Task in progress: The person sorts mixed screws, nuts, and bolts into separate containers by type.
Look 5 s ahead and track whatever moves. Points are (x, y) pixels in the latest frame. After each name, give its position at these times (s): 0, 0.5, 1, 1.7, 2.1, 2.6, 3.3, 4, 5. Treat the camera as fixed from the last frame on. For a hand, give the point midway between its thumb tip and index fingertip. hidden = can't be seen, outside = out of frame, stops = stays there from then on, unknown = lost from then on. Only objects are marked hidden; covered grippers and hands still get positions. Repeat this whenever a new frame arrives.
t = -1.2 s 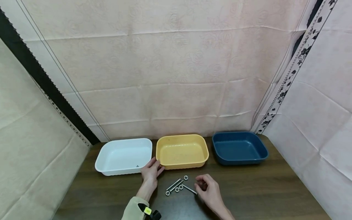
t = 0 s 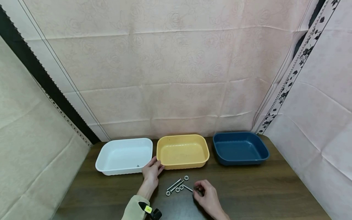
long silver bolt: (189, 189) (189, 189) (190, 190) (191, 190) (193, 188) (194, 178) (191, 160) (186, 155) (180, 163)
right hand: (193, 190) (191, 191) (191, 192) (192, 193) (194, 190) (197, 181) (192, 162) (187, 157) (189, 153)

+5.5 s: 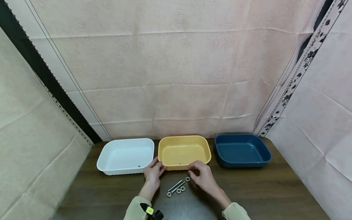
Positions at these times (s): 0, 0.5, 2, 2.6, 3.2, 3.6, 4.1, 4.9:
long silver bolt: (175, 186) (175, 186) (175, 187) (175, 188) (177, 182) (179, 177) (182, 168) (184, 156)
right hand: (187, 171) (183, 181) (178, 183) (179, 186) (181, 182) (183, 177) (186, 170) (187, 158)

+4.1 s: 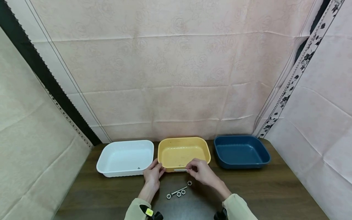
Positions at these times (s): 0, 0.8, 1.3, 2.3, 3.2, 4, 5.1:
long silver bolt: (181, 170) (183, 158) (183, 156) (183, 165) stops
right hand: (185, 171) (186, 159) (186, 157) (188, 155) (187, 175) (182, 185) (179, 189)

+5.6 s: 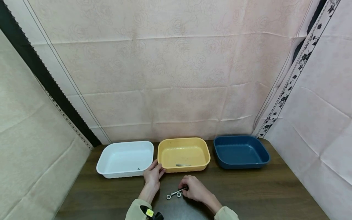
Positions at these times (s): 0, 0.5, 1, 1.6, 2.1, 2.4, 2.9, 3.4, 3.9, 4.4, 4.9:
long silver bolt: (179, 191) (179, 191) (178, 192) (179, 192) (178, 192) (178, 192) (178, 191) (179, 188) (180, 185) (182, 179) (184, 169)
right hand: (180, 190) (180, 191) (179, 191) (181, 190) (180, 190) (180, 191) (181, 190) (181, 188) (183, 185) (184, 179) (187, 171)

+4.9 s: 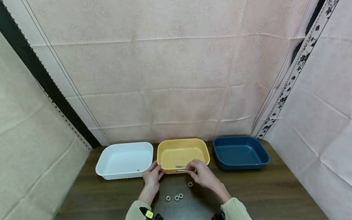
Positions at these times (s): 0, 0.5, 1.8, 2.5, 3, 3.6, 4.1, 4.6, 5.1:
long silver bolt: (184, 170) (184, 166) (183, 162) (183, 166) (186, 163) hidden hidden hidden hidden
left hand: (158, 163) (158, 164) (158, 164) (158, 164) (158, 163) (158, 163) (156, 165) (156, 176) (156, 185)
right hand: (186, 172) (187, 168) (185, 164) (184, 165) (191, 161) (208, 159) (217, 157) (227, 156) (252, 155)

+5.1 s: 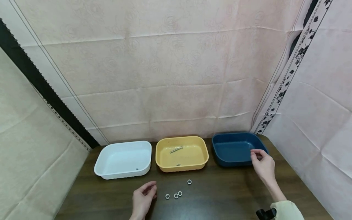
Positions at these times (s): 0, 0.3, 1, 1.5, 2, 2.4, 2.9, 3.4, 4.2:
silver hex nut: (167, 196) (167, 196) (167, 196) (167, 196) (167, 196) (167, 196) (167, 196) (167, 196) (170, 187)
left hand: (155, 184) (160, 187) (165, 192) (167, 194) (168, 196) (169, 197) (169, 197) (169, 197) (171, 187)
right hand: (250, 151) (266, 152) (275, 158) (270, 157) (267, 154) stops

